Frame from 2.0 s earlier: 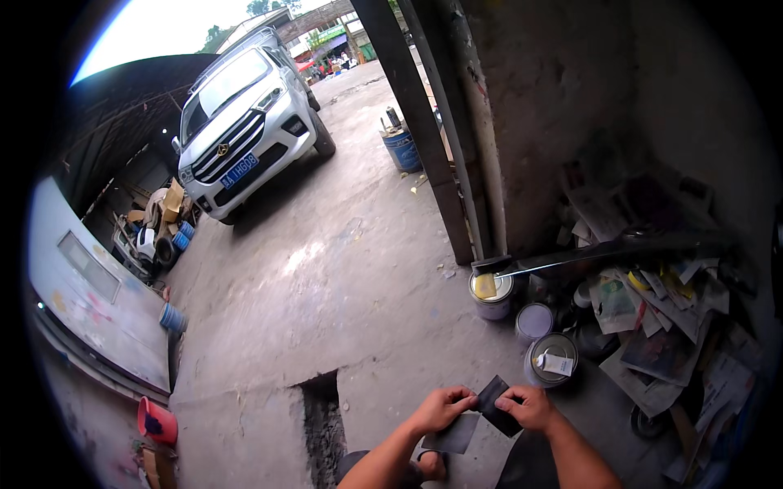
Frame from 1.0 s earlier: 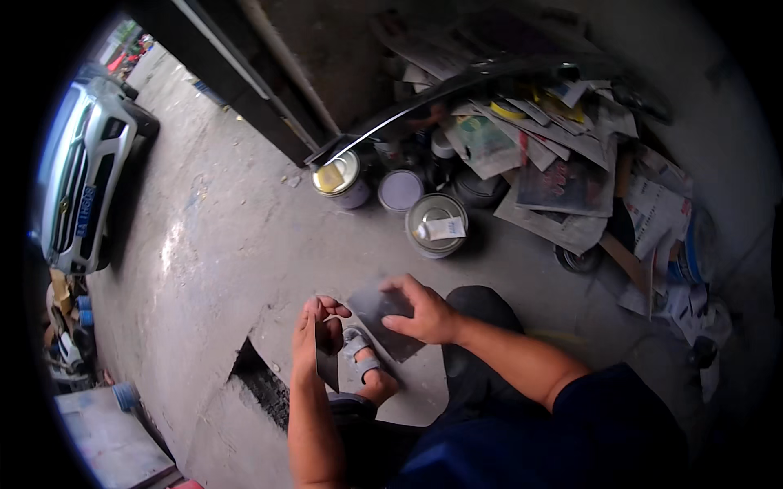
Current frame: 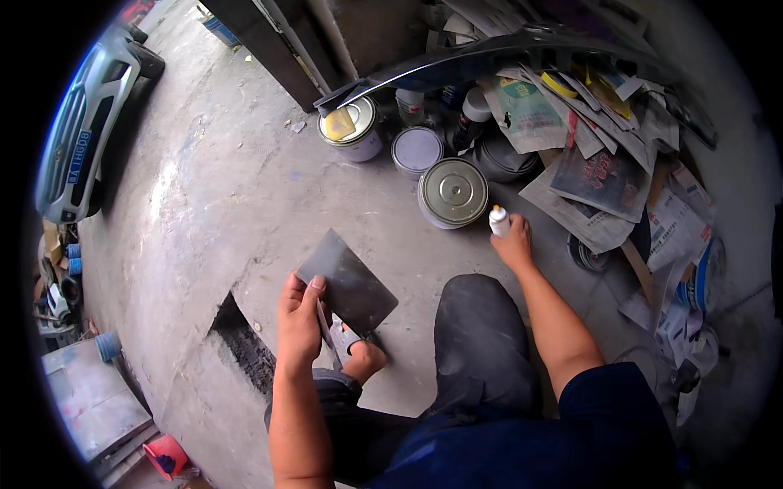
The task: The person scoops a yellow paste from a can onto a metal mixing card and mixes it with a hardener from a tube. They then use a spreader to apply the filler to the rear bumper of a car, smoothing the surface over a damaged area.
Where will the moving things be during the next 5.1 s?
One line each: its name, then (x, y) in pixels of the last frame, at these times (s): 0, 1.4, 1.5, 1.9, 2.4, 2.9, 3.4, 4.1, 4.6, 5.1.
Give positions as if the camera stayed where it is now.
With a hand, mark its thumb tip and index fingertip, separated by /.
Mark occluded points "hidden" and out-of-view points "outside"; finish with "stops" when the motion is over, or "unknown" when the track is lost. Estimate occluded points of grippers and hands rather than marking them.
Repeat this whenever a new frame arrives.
metal spreader card: (347, 282) (353, 275) (356, 275) (316, 273) (321, 278) (325, 274) (343, 269) (349, 273) (385, 280) (392, 292)
metal mixing card: (328, 335) (340, 330) (344, 330) (308, 345) (313, 340) (319, 335) (331, 332) (333, 329) (355, 324) (365, 344)
white hardener tube: (499, 221) (507, 270) stops
round metal can lid: (454, 191) (454, 191) (454, 191) (454, 191) (455, 189) (458, 188) (454, 188) (460, 196) (557, 270) (552, 273)
left hand: (316, 272)/(321, 277) (324, 270)/(329, 278) (327, 265)/(331, 275) (277, 264)/(284, 282) (284, 270)/(289, 288) (296, 271)/(306, 268) (313, 265)/(307, 264) (312, 264)/(315, 283) (356, 262)/(355, 277) (369, 283)/(364, 288)
right hand: (495, 236)/(510, 216) (380, 252)/(379, 241) (369, 260)/(372, 246) (483, 215)/(484, 228) (491, 202)/(492, 199) (491, 197)/(494, 198) (489, 190)/(491, 190) (495, 197)/(497, 204) (549, 289)/(556, 282) (418, 257)/(418, 229)

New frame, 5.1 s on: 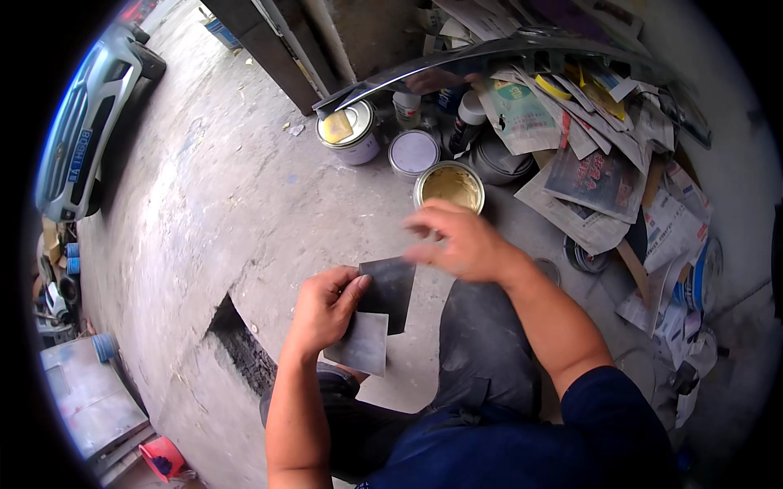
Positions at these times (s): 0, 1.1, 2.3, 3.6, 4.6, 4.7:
metal spreader card: (387, 291) (350, 258) hidden hidden (488, 191) (498, 187)
metal mixing card: (360, 342) (312, 330) (320, 328) (322, 349) (358, 299) (377, 280)
left hand: (364, 281)/(359, 286) (312, 266)/(305, 263) (313, 271)/(320, 283) (316, 289)/(320, 299) (348, 276)/(350, 268) (364, 271)/(369, 252)
right hand: (412, 255)/(412, 229) (403, 290)/(378, 268) (468, 206)/(467, 198) (446, 201)/(441, 197) (501, 200)/(492, 187) (523, 206)/(510, 187)

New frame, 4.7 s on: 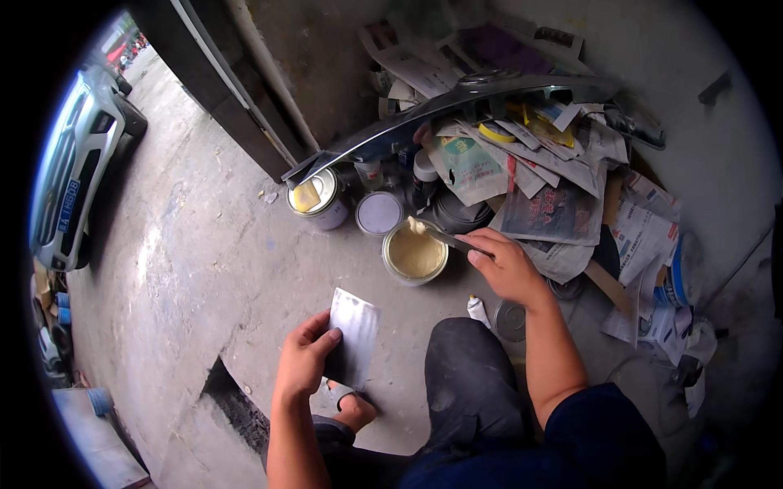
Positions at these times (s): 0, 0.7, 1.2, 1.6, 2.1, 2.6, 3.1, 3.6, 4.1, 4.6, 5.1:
metal spreader card: (450, 241) (415, 311) (406, 266) (447, 273) (402, 290) (371, 290) (406, 305) (402, 297) (365, 299) (350, 299) (373, 267)
metal mixing card: (351, 339) (369, 336) (374, 326) (340, 298) (341, 321) (343, 341) (323, 308) (293, 308) (312, 324) (330, 339) (375, 338)
left hand: (338, 332)/(341, 315) (358, 326)/(357, 305) (355, 322)/(354, 302) (329, 321)/(322, 296) (337, 327)/(342, 295) (326, 341)/(330, 309) (307, 307)/(305, 284) (282, 317)/(269, 285) (327, 331)/(330, 298) (317, 343)/(320, 311) (359, 344)/(363, 309)
right hand: (476, 255)/(462, 240) (452, 327)/(431, 331) (450, 284)/(427, 285) (472, 284)/(470, 244) (433, 301)/(419, 259) (424, 307)/(387, 313) (415, 306)/(403, 270) (405, 290)/(397, 260) (369, 294)/(365, 256) (397, 314)/(363, 316) (397, 287)/(390, 252)

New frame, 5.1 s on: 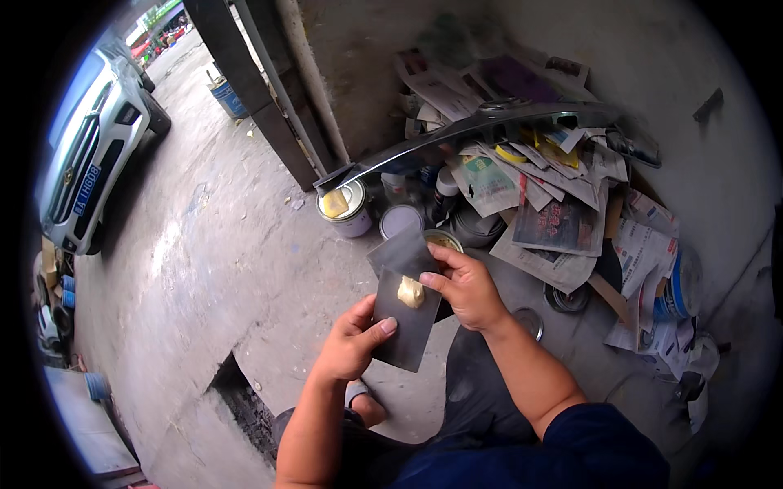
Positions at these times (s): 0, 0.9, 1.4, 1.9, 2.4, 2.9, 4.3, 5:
metal spreader card: (406, 258) (342, 275) (320, 277) (321, 286) (314, 282) (307, 288) (330, 259) (338, 255)
metal mixing card: (405, 318) (326, 304) (312, 309) (312, 320) (308, 321) (303, 329) (351, 302) (360, 300)
white hardener tube: (489, 316) (489, 316) (489, 316) (489, 316) (489, 316) (489, 316) (406, 300) (393, 303)
round metal can lid: (529, 324) (529, 324) (529, 324) (522, 325) (450, 250) (433, 255) stops
left hand: (392, 322)/(395, 293) (315, 306)/(310, 279) (301, 310)/(297, 285) (304, 319)/(296, 295) (299, 324)/(293, 299) (292, 333)/(284, 311) (345, 304)/(341, 284) (354, 307)/(350, 287)
right hand: (426, 274)/(420, 247) (543, 347)/(539, 354) (533, 348)/(535, 350) (534, 341)/(538, 342) (456, 280)/(453, 276) (482, 283)/(485, 282) (406, 285)/(404, 268) (394, 281)/(384, 275)

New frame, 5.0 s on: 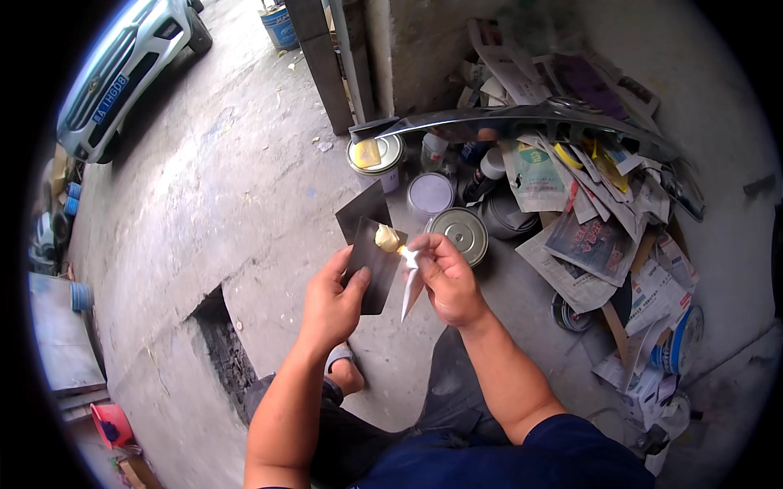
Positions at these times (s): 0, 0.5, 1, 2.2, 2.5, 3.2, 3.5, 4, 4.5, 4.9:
metal spreader card: (362, 210) (368, 211) (370, 212) (360, 220) (346, 216) (99, 226) hidden hidden hidden hidden
metal mixing card: (374, 267) (379, 268) (381, 269) (363, 282) (350, 280) (82, 367) hidden hidden hidden hidden
white hardener tube: (411, 280) (417, 283) (419, 285) (467, 232) (456, 233) (395, 233) stops
left hand: (366, 273)/(366, 249) (371, 274)/(370, 251) (373, 273)/(373, 250) (354, 279)/(365, 255) (340, 277)/(349, 254) (66, 359)/(91, 305) unknown
right hand: (419, 255)/(410, 247) (421, 258)/(415, 254) (423, 259)/(419, 255) (465, 232)/(473, 222) (451, 254)/(455, 244) (114, 284)/(146, 205) unknown

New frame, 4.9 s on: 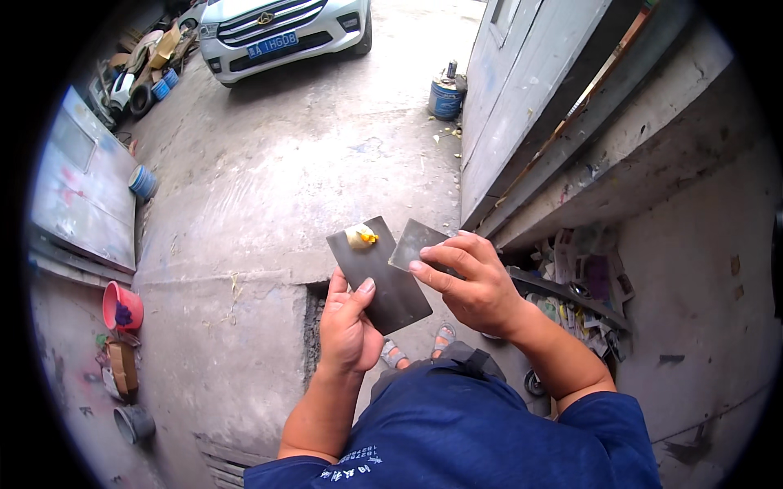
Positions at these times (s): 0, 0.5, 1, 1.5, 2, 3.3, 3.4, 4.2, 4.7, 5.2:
metal spreader card: (425, 249) (443, 220) (443, 226) (452, 231) (443, 228) (421, 281) (411, 282) (371, 234) (322, 192) (329, 239)
metal mixing card: (379, 276) (378, 277) (385, 284) (387, 287) (378, 286) (332, 263) (334, 264) (354, 287) (317, 225) (355, 298)
left hand: (370, 282)/(366, 253) (373, 283)/(366, 253) (379, 289)/(374, 259) (384, 292)/(377, 261) (373, 291)/(366, 263) (333, 279)/(317, 250) (336, 284)/(323, 250) (335, 287)/(332, 253) (331, 244)/(299, 215) (359, 331)/(327, 280)
right hand: (446, 279)/(418, 267) (449, 256)/(429, 243) (443, 263)/(426, 251) (447, 270)/(433, 257) (461, 259)/(440, 249) (437, 284)/(426, 249) (423, 284)/(417, 253) (418, 238)/(380, 235) (372, 212)/(337, 197) (378, 225)/(351, 244)

